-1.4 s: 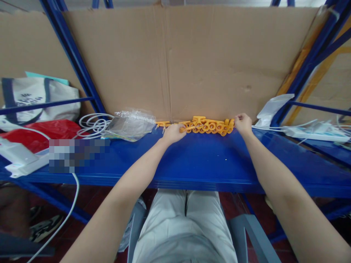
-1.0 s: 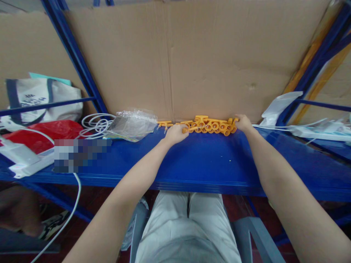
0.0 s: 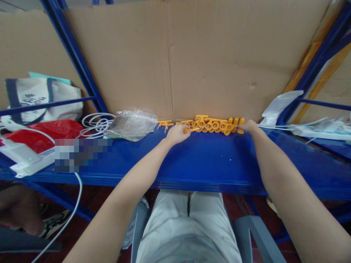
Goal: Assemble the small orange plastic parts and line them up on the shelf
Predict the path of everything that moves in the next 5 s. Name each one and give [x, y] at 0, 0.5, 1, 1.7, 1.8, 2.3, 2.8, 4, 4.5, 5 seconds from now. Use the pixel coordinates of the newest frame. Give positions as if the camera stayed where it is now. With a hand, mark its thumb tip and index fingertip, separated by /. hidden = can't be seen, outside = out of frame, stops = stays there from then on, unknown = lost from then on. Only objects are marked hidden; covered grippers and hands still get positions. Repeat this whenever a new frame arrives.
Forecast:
orange plastic sleeve: [239, 128] [244, 132] [248, 126] [215, 126] [215, 127] [213, 128] [207, 131] stops

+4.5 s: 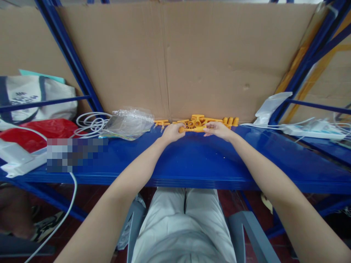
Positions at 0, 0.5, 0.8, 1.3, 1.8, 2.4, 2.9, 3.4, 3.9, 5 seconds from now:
orange T-handled corkscrew: [185, 130] [185, 130] [185, 130] [185, 129] [185, 129] [186, 130] [186, 130] [186, 130] [196, 114] [201, 115]
orange plastic sleeve: [200, 129] [200, 130] [200, 130] [199, 129] [199, 129] [200, 129] [200, 129] [200, 129] [209, 117] [212, 117]
left hand: [183, 132]/[185, 128] [184, 132]/[185, 128] [184, 132]/[185, 128] [183, 131]/[184, 128] [183, 132]/[184, 128] [184, 132]/[185, 128] [184, 132]/[185, 129] [184, 132]/[185, 129] [173, 124]/[173, 118] [161, 121]/[163, 120]
right hand: [200, 129]/[203, 128] [201, 121]/[204, 133] [200, 125]/[203, 134] [200, 129]/[201, 129] [201, 124]/[203, 133] [200, 124]/[204, 133] [200, 126]/[201, 129] [199, 125]/[203, 132] [210, 113]/[210, 121] [210, 118]/[214, 116]

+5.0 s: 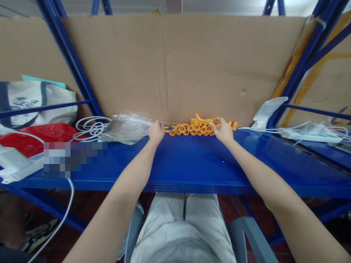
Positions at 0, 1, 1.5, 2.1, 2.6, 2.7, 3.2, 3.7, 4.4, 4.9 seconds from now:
orange T-handled corkscrew: [200, 119] [191, 117] [175, 116] [174, 125] [176, 126] [176, 126] hidden hidden hidden hidden
orange plastic sleeve: [211, 121] [202, 119] [184, 118] hidden hidden hidden hidden hidden hidden hidden
orange T-handled corkscrew: [163, 128] [185, 143] [182, 143] [172, 143] stops
left hand: [161, 125]/[162, 124] [189, 146]/[190, 144] [188, 143]/[188, 145] [172, 138]/[172, 139] [171, 138]/[172, 139] [171, 138]/[172, 140] stops
right hand: [209, 122]/[212, 120] [201, 121]/[203, 116] [180, 120]/[181, 116] [175, 129]/[179, 125] [181, 125]/[185, 120] [187, 121]/[190, 117] [234, 120]/[234, 115] [229, 126]/[227, 119] [229, 127]/[225, 124] [230, 127]/[228, 125]

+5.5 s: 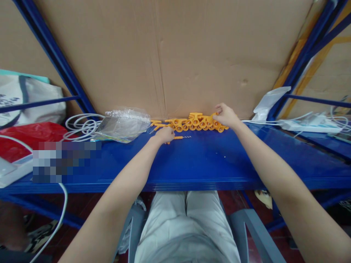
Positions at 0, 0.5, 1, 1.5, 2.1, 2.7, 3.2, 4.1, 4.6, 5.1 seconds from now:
orange T-handled corkscrew: [173, 138] [176, 138] [177, 137] [178, 137] [181, 137] [183, 132] [182, 131] stops
orange plastic sleeve: [214, 115] [205, 133] [207, 131] [203, 135] [200, 132] [199, 131] [199, 130] [198, 129] stops
left hand: [172, 135]/[173, 139] [178, 137]/[172, 139] [173, 141]/[176, 138] [175, 141]/[178, 138] [184, 138]/[184, 136] [181, 136]/[182, 130] [180, 136]/[182, 129] [181, 134]/[182, 128] stops
right hand: [213, 117]/[213, 110] [201, 137]/[202, 135] [204, 137]/[203, 132] [205, 137]/[201, 134] [200, 134]/[196, 131] [198, 133]/[193, 130] [197, 133]/[193, 129] [197, 123]/[202, 130] [198, 128]/[200, 128] [198, 123]/[202, 131]

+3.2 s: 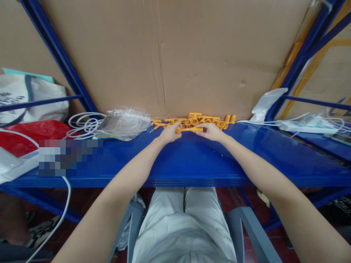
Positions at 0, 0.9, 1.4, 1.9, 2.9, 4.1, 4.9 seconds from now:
orange T-handled corkscrew: [181, 130] [181, 129] [181, 128] [180, 128] [183, 127] [183, 127] [192, 105]
orange plastic sleeve: [197, 129] [196, 128] [195, 127] [196, 127] [199, 128] [199, 128] [206, 106]
left hand: [179, 135]/[181, 128] [180, 133]/[181, 128] [180, 132]/[181, 127] [180, 131]/[180, 126] [182, 129]/[183, 124] [181, 130]/[182, 124] [164, 126]/[161, 121]
right hand: [195, 132]/[192, 129] [196, 123]/[200, 129] [197, 128]/[199, 127] [196, 123]/[200, 130] [199, 119]/[200, 132] [197, 121]/[201, 130] [199, 109]/[204, 104]

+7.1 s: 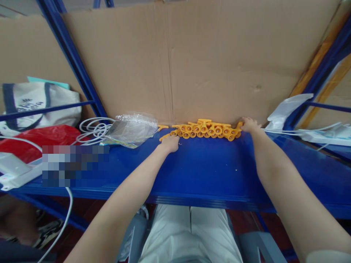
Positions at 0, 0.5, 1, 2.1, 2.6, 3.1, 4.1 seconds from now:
orange plastic sleeve: [243, 126] [240, 125] [242, 127] [252, 140] [252, 140] [252, 140] [242, 147]
orange plastic sleeve: [239, 126] [237, 126] [239, 126] [248, 132] [247, 128] [242, 136] [242, 136]
right hand: [240, 126]/[240, 118] [236, 127]/[237, 122] [237, 126]/[240, 122] [245, 135]/[248, 138] [244, 133]/[249, 134] [244, 131]/[250, 132] [233, 147]/[241, 144]

